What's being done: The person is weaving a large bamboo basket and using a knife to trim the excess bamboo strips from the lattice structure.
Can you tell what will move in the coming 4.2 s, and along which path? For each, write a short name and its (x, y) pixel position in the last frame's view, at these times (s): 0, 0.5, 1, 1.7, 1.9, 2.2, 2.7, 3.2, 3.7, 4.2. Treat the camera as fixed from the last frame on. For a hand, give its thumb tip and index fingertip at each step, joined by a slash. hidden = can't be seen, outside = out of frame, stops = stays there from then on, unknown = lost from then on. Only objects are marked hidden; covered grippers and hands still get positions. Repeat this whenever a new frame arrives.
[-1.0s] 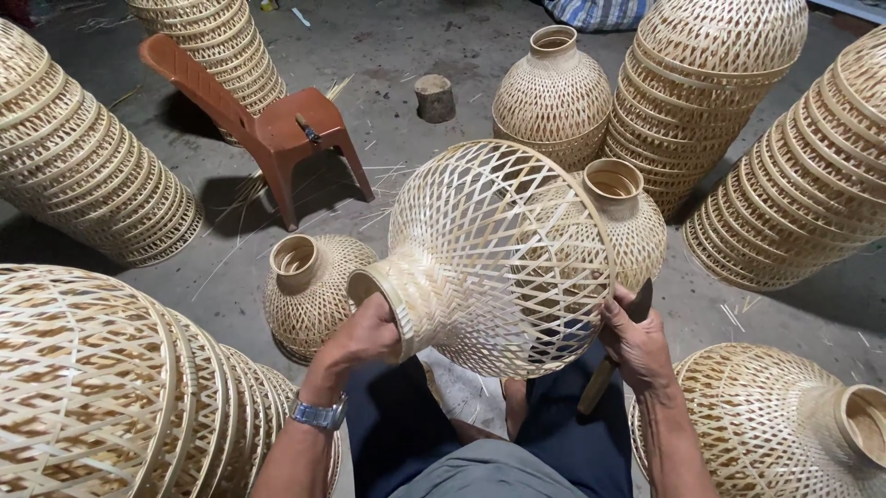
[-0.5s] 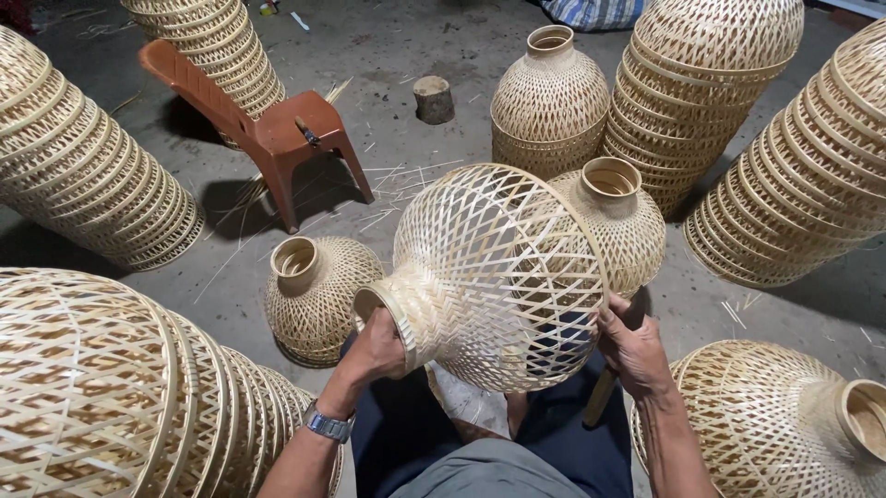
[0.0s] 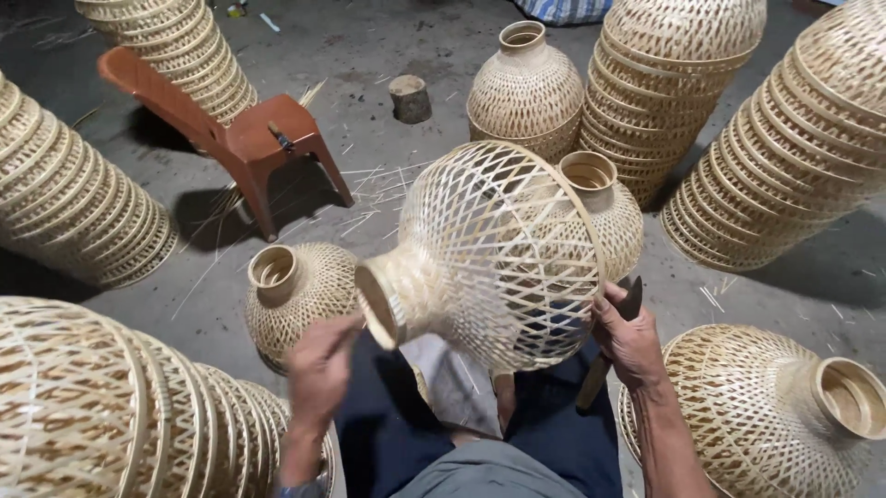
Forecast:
woven bamboo basket: (491, 259) (498, 237) (456, 213) (425, 182) (431, 176) (427, 213) (422, 205) (420, 209) (421, 224) (423, 234)
wooden-handled knife: (612, 346) (596, 348) (562, 399) (553, 295) (550, 281) (539, 310) (535, 293) (531, 274) (540, 304) (548, 308)
left hand: (347, 333)/(358, 318) (354, 257)/(374, 258) (374, 236)/(372, 227) (352, 255)/(344, 249) (351, 263)/(352, 263) (353, 253)/(355, 245) (363, 266)/(360, 271) (364, 275)/(362, 281) (365, 262)/(363, 259) (358, 245)/(356, 238)
right hand: (598, 300)/(586, 281) (575, 316)/(575, 290) (556, 347)/(551, 332) (544, 244)/(545, 230) (526, 246)/(531, 221) (515, 280)/(522, 252) (487, 261)/(551, 215) (474, 263)/(539, 210) (487, 260)/(532, 218) (505, 258)/(528, 224)

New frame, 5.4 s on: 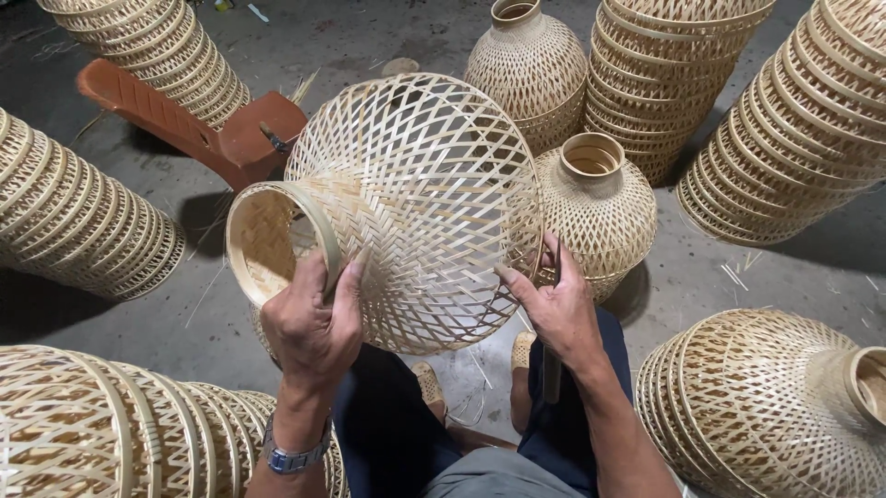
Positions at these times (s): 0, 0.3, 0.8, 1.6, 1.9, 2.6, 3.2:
woven bamboo basket: (404, 219) (406, 222) (424, 296) (415, 291) (407, 289) (404, 274) (403, 288)
wooden-handled knife: (554, 325) (553, 324) (572, 337) (537, 355) (529, 354) (567, 398) (601, 315)
left hand: (357, 260)/(345, 248) (358, 259)/(345, 249) (319, 265)/(316, 245) (309, 282)/(303, 259) (311, 282)/(306, 256) (314, 236)/(311, 222) (315, 236)/(313, 222)
right hand: (506, 272)/(541, 229) (504, 270)/(533, 231) (517, 299)/(528, 268) (493, 330)/(490, 305) (488, 330)/(492, 307) (561, 341)/(544, 340) (595, 301)/(591, 284)

